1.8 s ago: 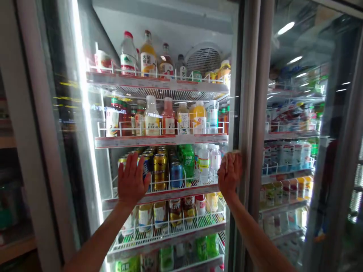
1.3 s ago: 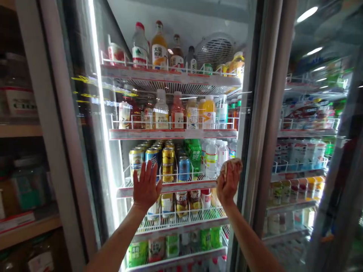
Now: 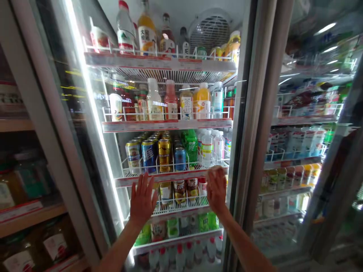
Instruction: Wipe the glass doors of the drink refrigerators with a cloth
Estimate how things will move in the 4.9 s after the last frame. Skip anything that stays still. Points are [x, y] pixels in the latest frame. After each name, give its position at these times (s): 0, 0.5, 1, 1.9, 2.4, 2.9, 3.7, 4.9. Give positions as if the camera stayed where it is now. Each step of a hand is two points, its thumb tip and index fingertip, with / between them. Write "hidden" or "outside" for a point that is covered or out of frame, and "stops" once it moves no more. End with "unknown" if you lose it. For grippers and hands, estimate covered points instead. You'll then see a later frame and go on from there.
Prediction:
white cleaning cloth: [217, 175] [226, 177] [226, 179] [190, 185] [175, 175] [158, 182] [139, 201] [84, 123]
left hand: [156, 189]/[154, 176] [157, 199]/[154, 186] [158, 199]/[154, 187] [160, 221]/[159, 201] [145, 228]/[144, 207] [136, 225]/[134, 205] [125, 200]/[117, 186] [85, 186]/[75, 169]
right hand: [207, 185]/[208, 173] [212, 187]/[213, 175] [213, 188]/[215, 176] [189, 198]/[182, 188] [177, 192]/[167, 184] [161, 198]/[149, 191] [143, 207]/[132, 201] [86, 146]/[72, 136]

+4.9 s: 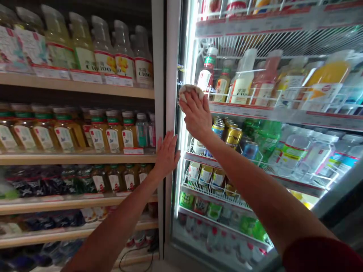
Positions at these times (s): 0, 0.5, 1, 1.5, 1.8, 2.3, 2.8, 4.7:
white cleaning cloth: [191, 95] [235, 113] [286, 148] [319, 137] [350, 119] [347, 103] [322, 93] [340, 101]
left hand: [178, 150]/[176, 134] [205, 137]/[204, 119] [221, 136]/[215, 119] [221, 136]/[217, 119] [220, 136]/[217, 119] [220, 136]/[218, 119] [218, 135]/[220, 119] [319, 180]/[305, 155]
right hand: [187, 117]/[179, 106] [226, 131]/[222, 114] [289, 161]/[298, 144] [308, 154]/[323, 135] [316, 134]/[340, 112] [312, 120]/[323, 100] [293, 115]/[303, 91] [322, 115]/[336, 95]

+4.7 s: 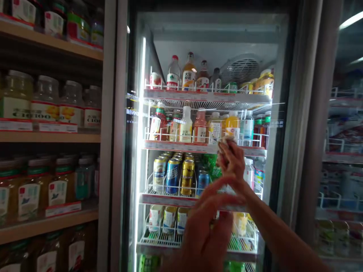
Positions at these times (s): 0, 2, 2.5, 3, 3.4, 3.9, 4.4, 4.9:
white cleaning cloth: [228, 145] hidden [183, 119] [220, 111] [203, 113] [219, 122] [224, 127] [231, 138]

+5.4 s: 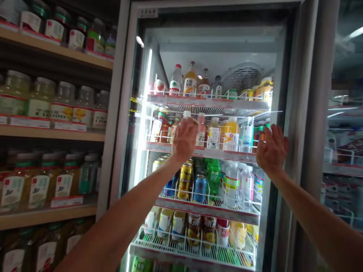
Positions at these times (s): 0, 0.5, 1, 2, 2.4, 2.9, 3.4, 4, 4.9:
white cleaning cloth: [189, 125] [221, 128] [195, 117] [160, 133] [144, 131] [143, 131] [148, 129] [183, 149] [167, 118]
left hand: [193, 136]/[195, 126] [222, 138]/[227, 129] [199, 129]/[202, 119] [170, 143]/[168, 131] [159, 143]/[159, 131] [159, 141]/[157, 130] [160, 140]/[161, 129] [184, 160]/[190, 151] [173, 130]/[176, 120]

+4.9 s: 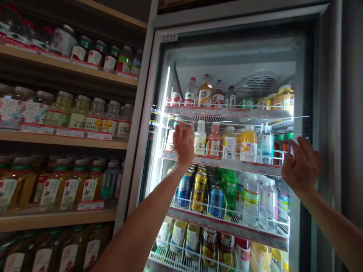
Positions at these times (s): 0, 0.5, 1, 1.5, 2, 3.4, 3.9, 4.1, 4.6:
white cleaning cloth: [185, 129] [206, 123] [183, 111] [178, 111] [172, 109] [174, 137] [176, 148] [198, 158] [193, 161]
left hand: [192, 141]/[195, 131] [211, 132]/[216, 123] [193, 119]/[194, 109] [191, 118]/[189, 108] [183, 116]/[181, 107] [181, 149]/[183, 138] [182, 160]/[184, 149] [198, 170]/[203, 160] [191, 170]/[194, 158]

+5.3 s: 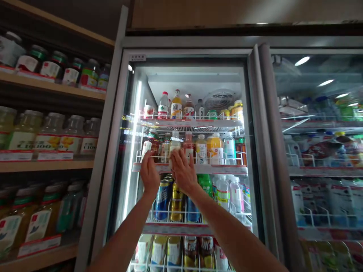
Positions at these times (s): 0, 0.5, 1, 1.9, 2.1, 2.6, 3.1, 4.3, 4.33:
white cleaning cloth: [175, 157] [222, 132] [204, 129] [233, 136] [204, 166] [175, 173] [166, 185] [222, 190] [231, 191]
left hand: [155, 160]/[157, 151] [161, 166]/[157, 153] [160, 167]/[156, 154] [152, 176]/[151, 162] [151, 177]/[151, 163] [144, 193]/[142, 179] stops
right hand: [174, 168]/[170, 152] [217, 141]/[218, 130] [200, 140]/[198, 128] [226, 150]/[225, 138] [207, 179]/[201, 166] [182, 186]/[175, 173] [176, 198]/[167, 185] [215, 201]/[214, 187] [223, 199]/[225, 185]

